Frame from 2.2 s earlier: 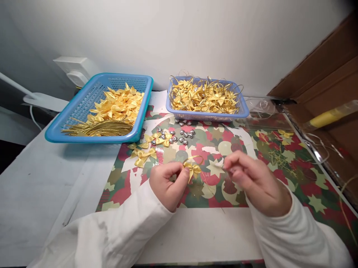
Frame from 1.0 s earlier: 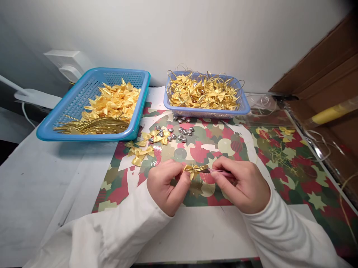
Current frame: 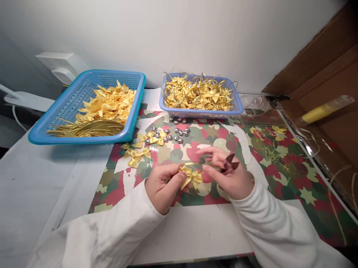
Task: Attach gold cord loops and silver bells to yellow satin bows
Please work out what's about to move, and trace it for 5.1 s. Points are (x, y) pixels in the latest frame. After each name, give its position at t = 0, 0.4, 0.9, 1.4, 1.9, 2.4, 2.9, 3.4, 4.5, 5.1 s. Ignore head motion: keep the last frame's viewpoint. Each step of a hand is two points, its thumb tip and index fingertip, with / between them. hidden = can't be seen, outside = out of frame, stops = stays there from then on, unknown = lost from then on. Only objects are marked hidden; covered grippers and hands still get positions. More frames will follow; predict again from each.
yellow satin bow with gold loop and bell: (191, 176) (192, 181) (191, 182) (190, 178) (192, 179) (192, 178) (193, 177) (195, 183) (189, 178) (184, 168)
pink thread snips: (228, 164) (232, 161) (234, 158) (222, 167) (210, 177) (207, 176) (212, 156) (216, 154) (210, 155) (206, 170)
left hand: (183, 172)/(187, 192) (185, 173)/(184, 194) (185, 173)/(180, 194) (182, 173)/(178, 193) (183, 172)/(178, 193) (184, 173)/(177, 193) (184, 177)/(188, 189) (188, 180)/(189, 188) (196, 181)/(193, 171) (187, 167)/(191, 162)
right hand: (206, 165)/(228, 171) (200, 167)/(221, 170) (203, 160)/(223, 164) (227, 174)/(226, 182) (203, 179)/(213, 187) (202, 178)/(213, 189) (206, 157)/(211, 152) (201, 175)/(203, 186) (207, 157)/(211, 154) (206, 173)/(202, 167)

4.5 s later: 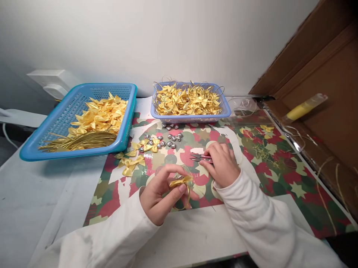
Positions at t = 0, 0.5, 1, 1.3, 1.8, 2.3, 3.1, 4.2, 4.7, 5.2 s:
yellow satin bow with gold loop and bell: (181, 182) (176, 173) (176, 177) (177, 178) (178, 178) (174, 178) (178, 173) (178, 175) (178, 173) (180, 171)
pink thread snips: (204, 158) (196, 173) (195, 178) (193, 180) (194, 180) (206, 169) (195, 181) (192, 182) (193, 181) (195, 180)
left hand: (187, 184)/(186, 176) (179, 172)/(183, 166) (176, 180)/(178, 160) (178, 182)/(181, 161) (179, 183)/(182, 161) (174, 175)/(178, 172) (180, 179)/(180, 156) (179, 177)/(181, 155) (177, 176)/(180, 155) (178, 176)/(178, 154)
right hand: (201, 160)/(205, 157) (197, 176)/(193, 171) (196, 181)/(191, 180) (195, 183)/(189, 182) (195, 182)/(190, 181) (209, 171)/(203, 167) (194, 182)/(192, 177) (195, 183)/(188, 181) (196, 181)/(191, 179) (193, 181)/(189, 177)

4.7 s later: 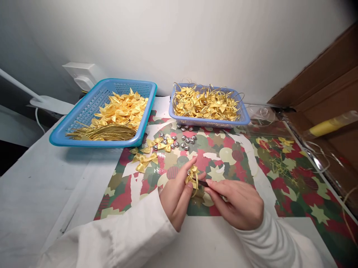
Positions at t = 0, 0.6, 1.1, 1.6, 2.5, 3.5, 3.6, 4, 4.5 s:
yellow satin bow with gold loop and bell: (193, 176) (194, 174) (193, 174) (193, 173) (206, 176) hidden hidden hidden hidden
pink thread snips: (210, 187) (211, 186) (210, 186) (224, 163) hidden (231, 175) stops
left hand: (193, 179)/(195, 158) (193, 179)/(193, 156) (193, 179)/(192, 156) (191, 179)/(192, 155) (205, 169)/(196, 177) (180, 191)/(177, 181) (180, 190)/(177, 181) (186, 194)/(184, 185) (218, 221)/(221, 210)
right hand: (212, 187)/(207, 185) (208, 187)/(205, 182) (208, 186)/(205, 183) (219, 164)/(223, 159) (212, 176)/(210, 172) (220, 149)/(224, 149) (214, 187)/(224, 187) (227, 201)/(224, 211) (230, 202)/(228, 209)

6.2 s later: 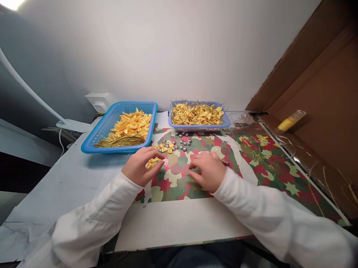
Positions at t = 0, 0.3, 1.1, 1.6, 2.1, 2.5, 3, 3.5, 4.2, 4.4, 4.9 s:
sewing needle with yellow thread: (183, 172) (186, 170) (196, 164) (191, 164) (196, 168) stops
left hand: (163, 161)/(163, 161) (165, 162)/(165, 164) (197, 162)/(190, 177) (182, 159)/(180, 169) (195, 169)/(197, 171) (193, 165)/(191, 178) (193, 160)/(193, 163) (197, 175)/(198, 175) (196, 166)/(193, 173) (195, 167)/(190, 171) (193, 171)/(195, 169)
right hand: (190, 172)/(193, 172) (181, 174)/(180, 177) (200, 154)/(196, 153) (199, 166)/(202, 166) (200, 162)/(202, 168) (196, 167)/(196, 165) (198, 167)/(198, 172) (200, 165)/(197, 171) (195, 168)/(198, 172) stops

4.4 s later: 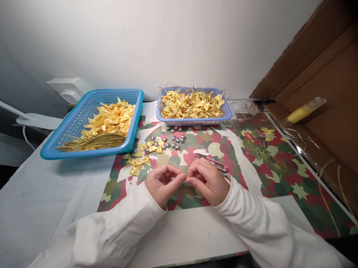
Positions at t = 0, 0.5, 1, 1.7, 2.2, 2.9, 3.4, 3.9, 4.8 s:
sewing needle with yellow thread: (186, 178) (187, 176) (188, 175) (187, 176) (182, 172) (181, 173) (184, 172) (184, 175) (184, 175)
left hand: (187, 174)/(181, 178) (186, 177)/(188, 174) (186, 174)/(185, 179) (189, 175)/(184, 179) (181, 167)/(181, 166) (178, 162)/(174, 160) (182, 169)/(184, 170) (181, 169)/(178, 178) (180, 169)/(176, 179)
right hand: (187, 176)/(191, 181) (188, 175)/(191, 180) (190, 172)/(194, 177) (190, 174)/(192, 178) (183, 187)/(188, 168) (183, 176)/(187, 175) (186, 175)/(187, 173) (186, 179)/(188, 178) (187, 181)/(189, 178)

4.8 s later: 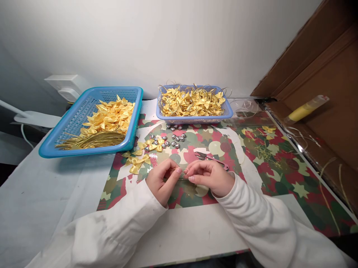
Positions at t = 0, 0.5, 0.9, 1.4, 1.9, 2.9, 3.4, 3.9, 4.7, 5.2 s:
pink thread snips: (212, 160) (212, 160) (212, 160) (212, 160) (212, 160) (212, 160) (208, 159) (200, 170) (203, 156) (222, 171)
sewing needle with yellow thread: (184, 173) (181, 175) (185, 176) (183, 172) (189, 168) (193, 176) (186, 170) (182, 167) (184, 173) hidden
left hand: (180, 168)/(176, 178) (172, 163)/(168, 174) (175, 165)/(172, 175) (178, 167)/(174, 178) (176, 170)/(170, 182) (183, 173)/(185, 155) (186, 170)/(181, 189) (182, 169)/(179, 188) (180, 169)/(177, 187) (190, 239)/(179, 252)
right hand: (187, 180)/(189, 177) (188, 185)/(190, 181) (195, 173)/(199, 168) (188, 173)/(184, 179) (205, 161)/(200, 166) (199, 168)/(195, 173) (204, 163)/(211, 156) (201, 168)/(201, 173) (200, 158)/(203, 158) unknown

